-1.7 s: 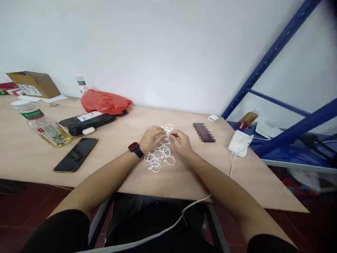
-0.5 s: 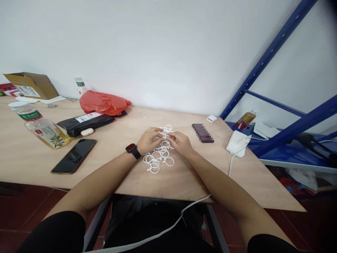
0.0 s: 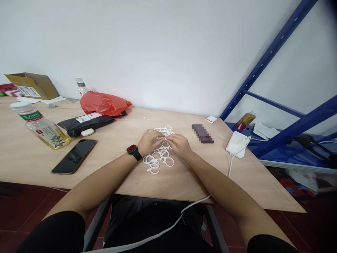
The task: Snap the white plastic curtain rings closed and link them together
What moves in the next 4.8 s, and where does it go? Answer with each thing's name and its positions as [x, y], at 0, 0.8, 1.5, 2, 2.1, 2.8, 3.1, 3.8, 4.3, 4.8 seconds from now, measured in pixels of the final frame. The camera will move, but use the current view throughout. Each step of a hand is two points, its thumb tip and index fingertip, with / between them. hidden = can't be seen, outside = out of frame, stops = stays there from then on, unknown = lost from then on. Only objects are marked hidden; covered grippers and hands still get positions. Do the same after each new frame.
white plastic curtain ring: hidden hidden [165, 136] [167, 138] [167, 139] [168, 140] [169, 141] [171, 139] [168, 141] [168, 139]
left hand: [166, 140]/[165, 138] [159, 140]/[159, 135] [159, 137]/[161, 137] [163, 137]/[165, 135] [163, 137]/[165, 134] [164, 138]/[164, 136] [164, 138]/[164, 136] [166, 139]/[166, 135] [166, 142]/[164, 141] [165, 141]/[163, 140]
right hand: [167, 140]/[163, 139] [171, 139]/[168, 139] [168, 140]/[166, 134] [166, 143]/[166, 131] [166, 143]/[165, 133] [167, 144]/[167, 135] [167, 144]/[167, 136] [169, 143]/[169, 137] [168, 142]/[164, 138] [167, 141]/[163, 138]

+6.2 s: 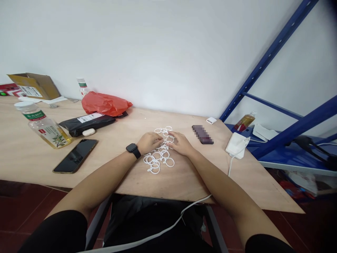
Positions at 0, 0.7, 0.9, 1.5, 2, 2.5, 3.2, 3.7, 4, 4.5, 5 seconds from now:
white plastic curtain ring: hidden [172, 137] [171, 137] [166, 134] [166, 134] [165, 141] hidden hidden hidden hidden hidden
left hand: [163, 141]/[163, 140] [167, 150]/[167, 142] [167, 152]/[169, 140] [163, 137]/[164, 135] [164, 136]/[163, 136] [166, 141]/[167, 141] [164, 145]/[166, 144] [164, 139]/[166, 136] [163, 136]/[164, 135] [165, 140]/[167, 138] [162, 137]/[164, 136]
right hand: [167, 142]/[167, 132] [174, 139]/[173, 140] [172, 140]/[172, 140] [169, 138]/[168, 138] [169, 139]/[165, 137] [167, 140]/[165, 140] [173, 138]/[172, 136] [171, 137]/[170, 137] [166, 142]/[164, 142] [167, 139]/[166, 139] [173, 135]/[169, 133]

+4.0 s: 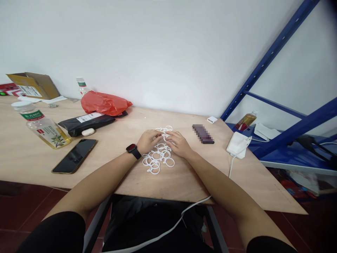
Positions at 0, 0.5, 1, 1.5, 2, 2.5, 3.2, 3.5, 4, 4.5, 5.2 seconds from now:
left hand: [163, 136]/[165, 135] [165, 139]/[167, 138] [162, 137]/[164, 136] [166, 146]/[166, 147] [165, 140]/[164, 137] [165, 141]/[165, 141] [166, 144]/[166, 144] [164, 143]/[165, 143] [162, 142]/[162, 140] [164, 143]/[163, 145] [165, 138]/[166, 136]
right hand: [166, 142]/[165, 142] [167, 139]/[166, 139] [173, 135]/[169, 133] [172, 139]/[169, 136] [170, 137]/[167, 134] [167, 139]/[165, 140] [173, 138]/[168, 132] [170, 140]/[165, 136] [168, 142]/[167, 141] [174, 136]/[173, 136] [165, 143]/[164, 143]

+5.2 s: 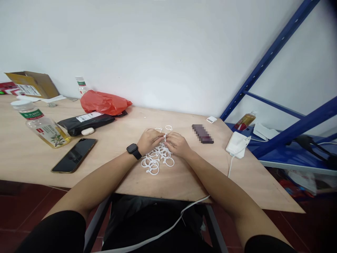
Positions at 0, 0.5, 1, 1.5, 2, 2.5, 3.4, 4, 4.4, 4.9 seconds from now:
white plastic curtain ring: [168, 127] [168, 127] [168, 127] [168, 127] [168, 127] [168, 127] [168, 127] [170, 129] [166, 136] [164, 140]
right hand: [164, 143]/[163, 143] [167, 139]/[165, 140] [171, 135]/[169, 133] [170, 140]/[170, 139] [166, 141]/[165, 141] [167, 139]/[164, 137] [177, 131]/[174, 129] [173, 131]/[171, 131] [170, 138]/[166, 134] [168, 138]/[165, 138]

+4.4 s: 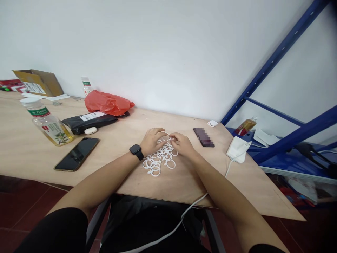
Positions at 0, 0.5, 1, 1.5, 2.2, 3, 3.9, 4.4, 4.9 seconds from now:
white plastic curtain ring: [160, 132] [160, 132] [160, 132] [160, 132] [147, 129] [151, 132] [168, 143] stops
left hand: [167, 141]/[168, 135] [168, 143]/[168, 138] [168, 143]/[168, 142] [163, 139]/[163, 134] [159, 138]/[156, 134] [153, 132]/[152, 133] [168, 146]/[170, 145] [168, 142]/[167, 141] [168, 142]/[168, 142]

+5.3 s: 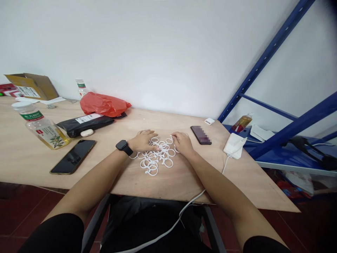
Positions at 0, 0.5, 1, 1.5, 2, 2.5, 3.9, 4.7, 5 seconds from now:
white plastic curtain ring: [169, 141] [170, 140] [170, 140] [170, 140] [171, 138] [170, 142] [165, 142] [166, 145] [156, 132]
left hand: [159, 150]/[158, 135] [164, 152]/[163, 141] [164, 151]/[164, 143] [164, 149]/[165, 141] [163, 146]/[163, 146] [161, 146]/[161, 148] [164, 142]/[164, 142] [166, 146]/[164, 146] [158, 136]/[156, 137]
right hand: [173, 136]/[170, 136] [172, 140]/[168, 139] [171, 140]/[167, 138] [170, 142]/[168, 140] [173, 139]/[172, 138] [170, 142]/[168, 140] [166, 142]/[163, 141] [172, 143]/[166, 143] [176, 138]/[171, 132]

